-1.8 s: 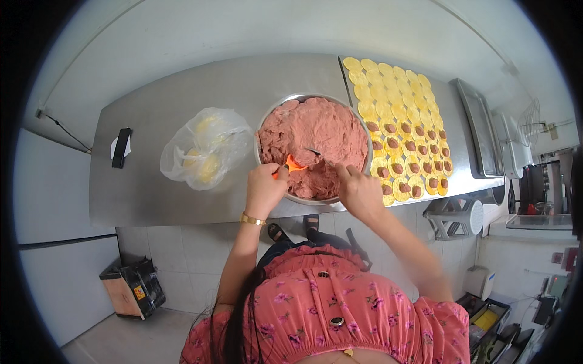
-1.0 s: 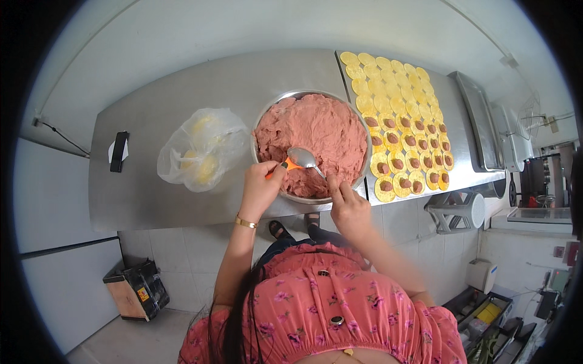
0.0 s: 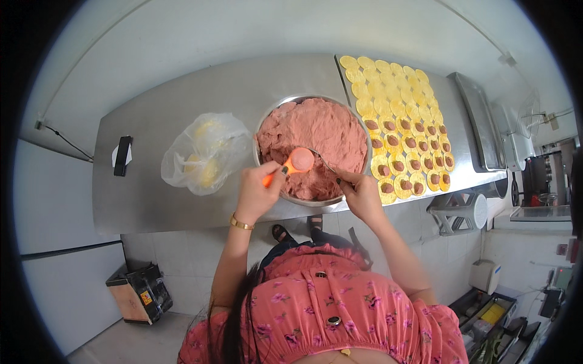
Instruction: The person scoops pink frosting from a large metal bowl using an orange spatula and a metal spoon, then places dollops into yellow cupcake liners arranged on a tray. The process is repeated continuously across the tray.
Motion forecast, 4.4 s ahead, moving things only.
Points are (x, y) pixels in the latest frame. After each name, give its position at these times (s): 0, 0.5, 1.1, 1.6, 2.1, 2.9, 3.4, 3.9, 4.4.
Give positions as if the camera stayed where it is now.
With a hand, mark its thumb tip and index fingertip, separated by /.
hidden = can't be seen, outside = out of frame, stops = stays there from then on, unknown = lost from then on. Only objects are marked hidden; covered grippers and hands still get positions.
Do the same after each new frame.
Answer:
orange plastic measuring scoop: (292, 166) (301, 144) (298, 143) (316, 142) (336, 142) (360, 139) (317, 151) (385, 139) (475, 123)
metal spoon: (325, 164) (345, 149) (336, 141) (348, 146) (380, 145) (394, 144) (349, 155) (454, 123) (522, 110)
left hand: (283, 171)/(281, 178) (300, 151)/(293, 158) (292, 148)/(287, 153) (310, 152)/(306, 156) (330, 148)/(325, 153) (356, 149)/(352, 152) (313, 161)/(308, 164) (381, 147)/(378, 150) (479, 127)/(477, 131)
right hand: (345, 183)/(336, 171) (365, 184)/(361, 165) (358, 175)/(351, 149) (372, 171)/(364, 153) (401, 159)/(393, 159) (418, 164)/(411, 151) (371, 170)/(366, 165) (468, 143)/(460, 140) (519, 120)/(519, 116)

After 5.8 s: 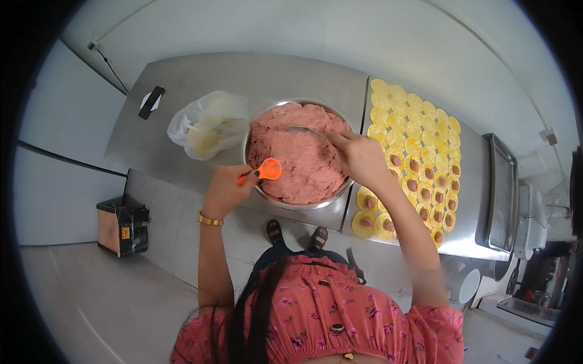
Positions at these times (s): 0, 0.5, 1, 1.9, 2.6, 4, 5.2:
orange plastic measuring scoop: (263, 171) (194, 172) (204, 170) (205, 169) (197, 173) (190, 148) (191, 142)
metal spoon: (312, 131) (209, 156) (239, 169) (224, 172) (214, 174) (211, 152) (221, 144)
left hand: (254, 174)/(249, 178) (188, 173)/(188, 180) (200, 171)/(199, 176) (199, 170)/(201, 175) (192, 174)/(192, 181) (187, 151)/(185, 159) (184, 148)/(185, 153)
right hand: (342, 148)/(332, 134) (225, 174)/(221, 162) (246, 194)/(243, 181) (232, 202)/(226, 180) (229, 198)/(217, 178) (225, 180)/(216, 158) (235, 163)/(230, 148)

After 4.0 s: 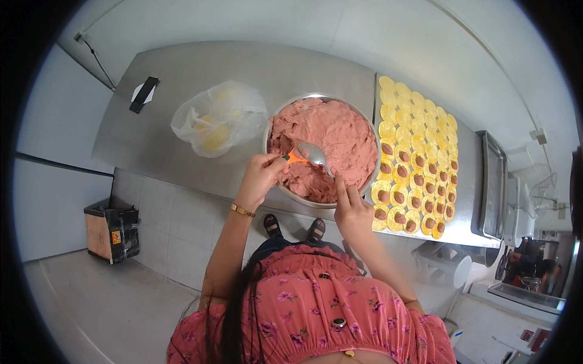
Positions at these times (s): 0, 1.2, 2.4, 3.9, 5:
orange plastic measuring scoop: (291, 158) (300, 151) (287, 148) (329, 138) (316, 132)
metal spoon: (324, 165) (331, 154) (317, 149) (369, 144) (364, 140)
left hand: (284, 161)/(282, 173) (291, 158)/(290, 166) (278, 151)/(277, 162) (324, 143)/(317, 147) (307, 136)/(302, 142)
right hand: (344, 200)/(341, 174) (353, 179)/(346, 160) (335, 188)/(333, 160) (382, 179)/(377, 160) (381, 171)/(377, 152)

